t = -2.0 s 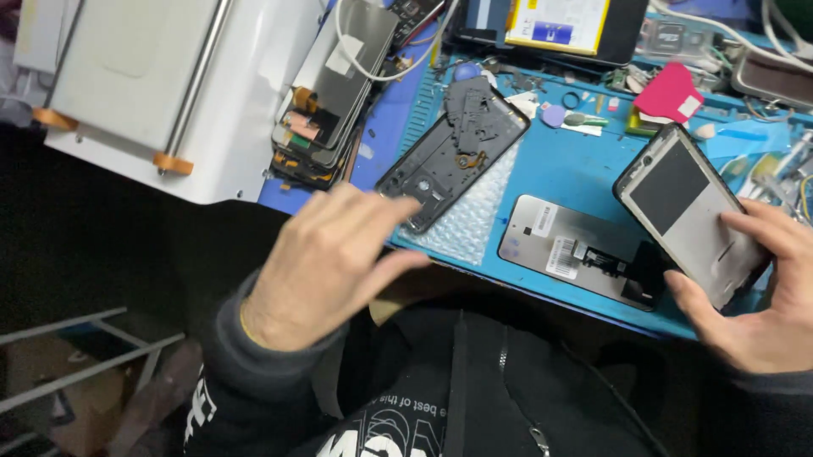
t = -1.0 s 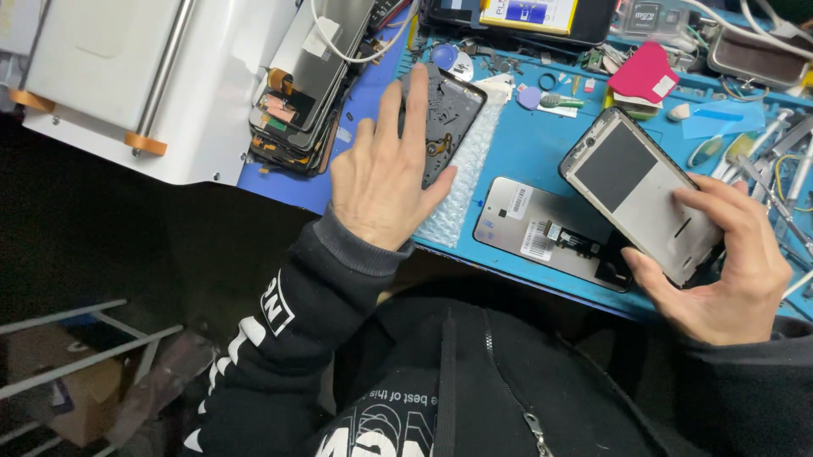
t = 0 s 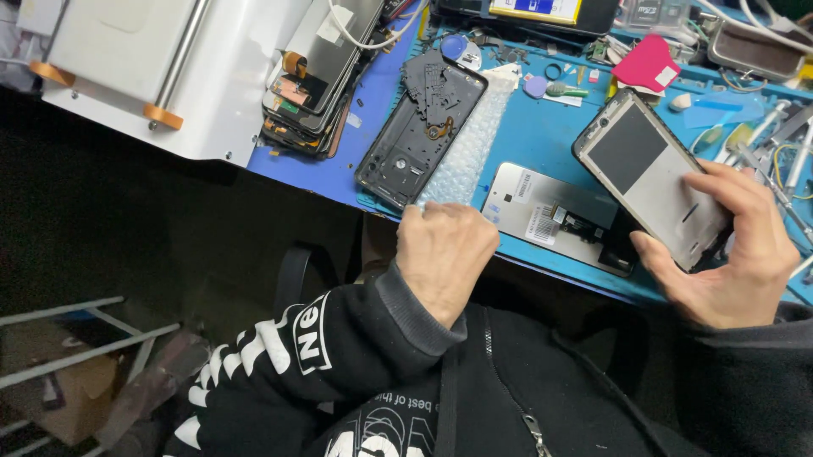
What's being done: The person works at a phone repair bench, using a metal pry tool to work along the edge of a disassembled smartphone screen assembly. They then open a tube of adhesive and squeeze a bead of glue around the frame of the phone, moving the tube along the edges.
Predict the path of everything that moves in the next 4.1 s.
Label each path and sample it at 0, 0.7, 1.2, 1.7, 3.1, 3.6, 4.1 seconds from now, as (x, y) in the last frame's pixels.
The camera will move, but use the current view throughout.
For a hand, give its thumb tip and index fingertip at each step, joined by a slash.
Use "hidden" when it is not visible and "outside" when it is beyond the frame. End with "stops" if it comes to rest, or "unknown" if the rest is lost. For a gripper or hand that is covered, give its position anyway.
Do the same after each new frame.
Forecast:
phone frame with silver plate and black pad: (653, 180) (666, 173) (713, 156) (713, 199) hidden hidden (792, 268)
bubble wrap sleeve: (462, 159) (492, 147) (538, 114) (563, 187) hidden hidden (775, 178)
replacement screen with barcode labels: (561, 220) (561, 220) (561, 220) (561, 220) (561, 220) (561, 220) (583, 228)
left hand: (451, 226)/(447, 229) (464, 249)/(462, 257) (444, 215)/(447, 188) (496, 238)/(505, 216) (478, 204)/(488, 166) (538, 238)/(581, 148) (528, 254)/(548, 170)
right hand: (643, 232)/(703, 183) (647, 228)/(715, 184) (677, 228)/(764, 175) (708, 250)/(754, 167) unknown

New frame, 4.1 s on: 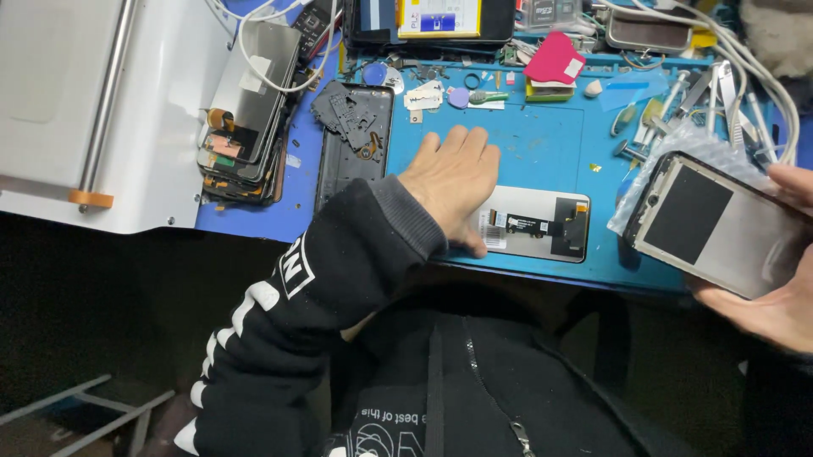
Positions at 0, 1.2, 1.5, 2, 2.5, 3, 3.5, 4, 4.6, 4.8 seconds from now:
phone frame with silver plate and black pad: (719, 226) (711, 228) (701, 229) (704, 234) (592, 259) (509, 224) (501, 219) (506, 226) (511, 220) (510, 214)
bubble wrap sleeve: (680, 146) (673, 146) (663, 148) (662, 152) (556, 202) (480, 175) (488, 176) (519, 185) stops
replacement screen with barcode labels: (521, 222) (525, 227) (516, 229) (506, 195) (535, 101) (531, 107) stops
left hand: (477, 256)/(480, 172) (477, 257)/(531, 182) (478, 260)/(539, 168) (464, 171)/(500, 152) (496, 81)/(520, 56) (487, 87)/(487, 52) (387, 206)/(395, 167) (472, 274)/(470, 157) (463, 260)/(472, 141) (466, 255)/(472, 139)
right hand: (694, 282)/(776, 173) (690, 286)/(767, 174) (678, 278)/(759, 176) (683, 286)/(750, 181) (616, 304)/(618, 202) (531, 267)/(506, 180) (514, 265)/(505, 185) (536, 268)/(526, 186) (541, 277)/(546, 176) (543, 266)/(545, 175)

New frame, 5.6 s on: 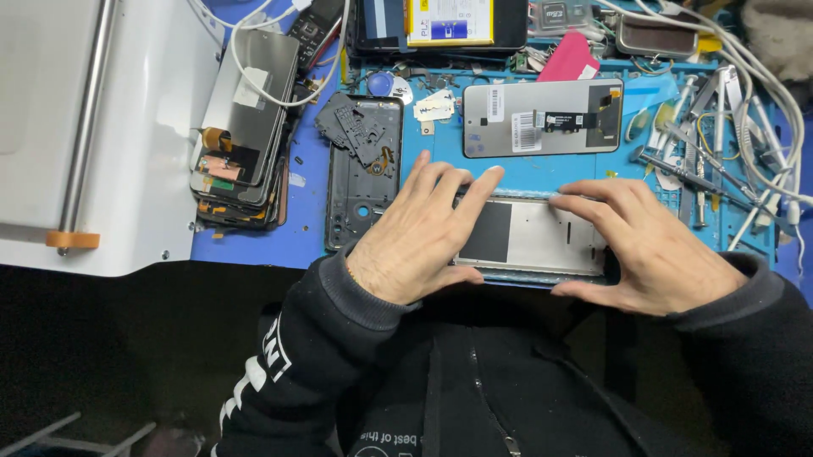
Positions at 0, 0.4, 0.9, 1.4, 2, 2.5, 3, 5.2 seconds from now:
phone frame with silver plate and black pad: (528, 235) (525, 223) (523, 226) (518, 222) (526, 223) (526, 222) (516, 221) (516, 221)
bubble wrap sleeve: (526, 194) (521, 264) (517, 185) (521, 198) stops
left hand: (477, 281)/(495, 162) (462, 269)/(481, 162) (459, 270)/(468, 151) (545, 309)/(559, 277) (531, 267)/(540, 251) (537, 256)/(539, 250) (477, 291)/(483, 282) (435, 311)/(438, 314)
right hand: (565, 291)/(560, 200) (577, 284)/(573, 197) (573, 275)/(577, 194) (607, 232)/(619, 233) (635, 230)/(640, 226) (645, 215)/(654, 216) (599, 142)/(626, 78) outside

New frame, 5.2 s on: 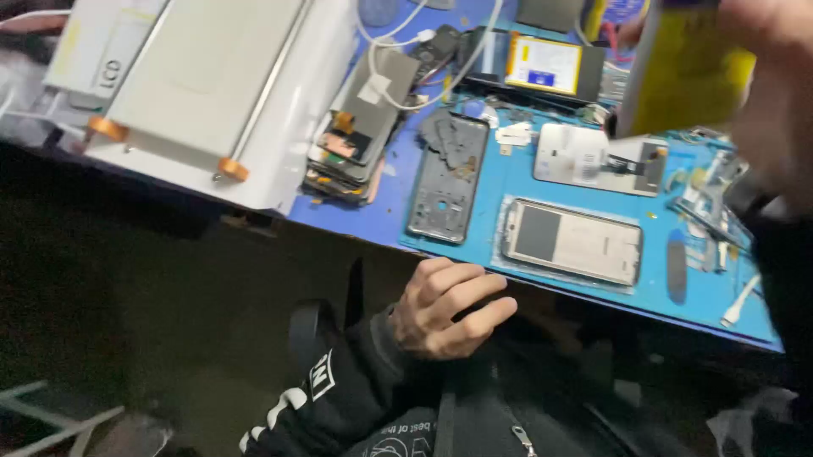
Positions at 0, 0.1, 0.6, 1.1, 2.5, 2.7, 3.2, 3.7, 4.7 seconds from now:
blue and yellow adhesive tube: (680, 70) (654, 167) (584, 320) (603, 285) (629, 282) (638, 271) (609, 262) (636, 269) (626, 242)
small white tube cap: hidden (621, 91) hidden hidden hidden (495, 187) stops
left hand: (496, 308)/(511, 303) (509, 299)/(526, 293) (537, 295)/(562, 275) (560, 266)/(552, 228) (510, 206)/(497, 193) (517, 212)/(507, 177) (604, 287)/(613, 244) (591, 307)/(606, 283) (601, 287)/(599, 279)
right hand: (720, 1)/(656, 10) (677, 124)/(630, 115) (565, 300)/(547, 287) (563, 299)/(596, 256) (615, 284)/(642, 251) (627, 284)/(669, 241) (594, 300)/(612, 287) (612, 306)/(624, 293) (620, 292)/(618, 272)

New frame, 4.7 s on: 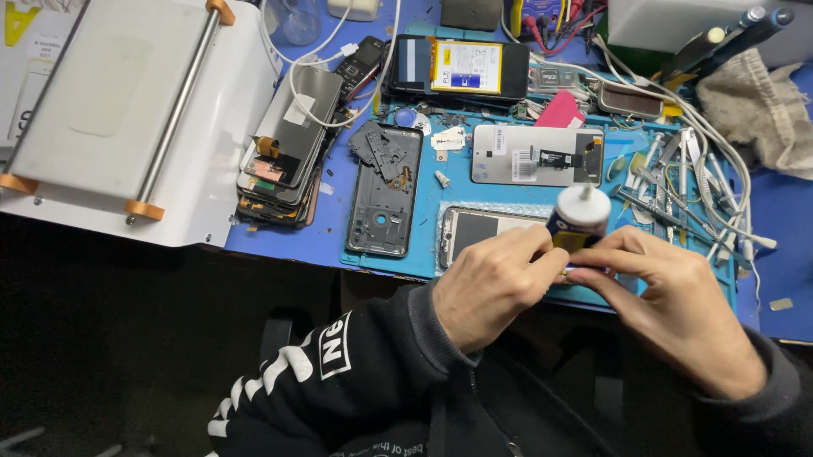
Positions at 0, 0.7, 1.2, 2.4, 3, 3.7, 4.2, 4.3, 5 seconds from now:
blue and yellow adhesive tube: (577, 226) (557, 221) (540, 231) (529, 263) (500, 246) (514, 263) (502, 240) (504, 240) (510, 245)
left hand: (551, 277)/(548, 268) (548, 262)/(545, 246) (563, 271)/(567, 284) (550, 280)/(567, 274) (529, 268)/(537, 278) (538, 264)/(567, 276) (529, 251)/(548, 283) (531, 258)/(540, 294) (536, 257)/(568, 265)
right hand: (577, 281)/(573, 259) (573, 253)/(584, 246) (593, 239)/(598, 243) (548, 237)/(562, 248) (548, 259)/(554, 252) (539, 243)/(553, 225) (553, 248)/(560, 236) (560, 260)/(562, 247) (545, 241)/(561, 213)

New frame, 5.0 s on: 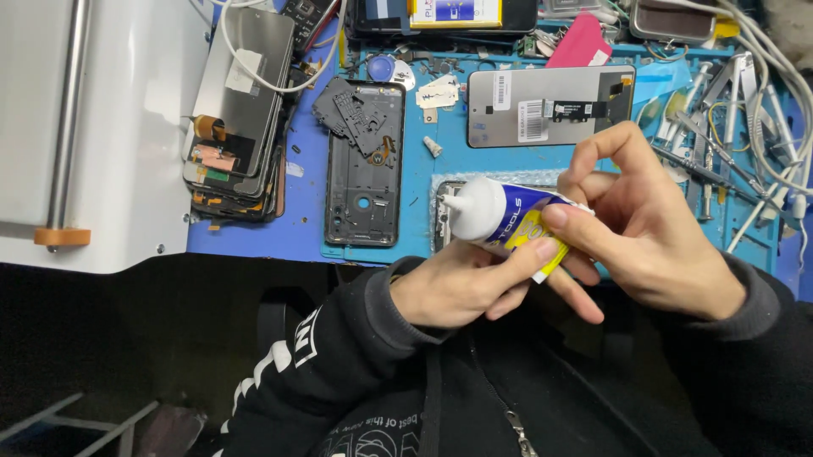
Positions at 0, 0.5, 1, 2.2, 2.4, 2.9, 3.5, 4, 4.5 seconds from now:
blue and yellow adhesive tube: (518, 222) (511, 222) (524, 224) (546, 217) (544, 211) (552, 220) (578, 224) (615, 248) (602, 226)
left hand: (552, 242)/(590, 246) (553, 245)/(575, 300) (567, 266)/(601, 320) (567, 251)/(584, 295) (568, 243)/(578, 298) (573, 253)/(583, 250) (590, 261)/(604, 259) (607, 293)/(614, 282) (528, 313)/(548, 281)
right hand: (561, 214)/(582, 177) (581, 243)/(583, 225) (576, 222)/(595, 195) (586, 254)/(598, 231) (583, 241)/(594, 223) (604, 256)/(601, 231) (609, 231)/(633, 189) (641, 261)/(610, 195) (619, 220)/(602, 185)

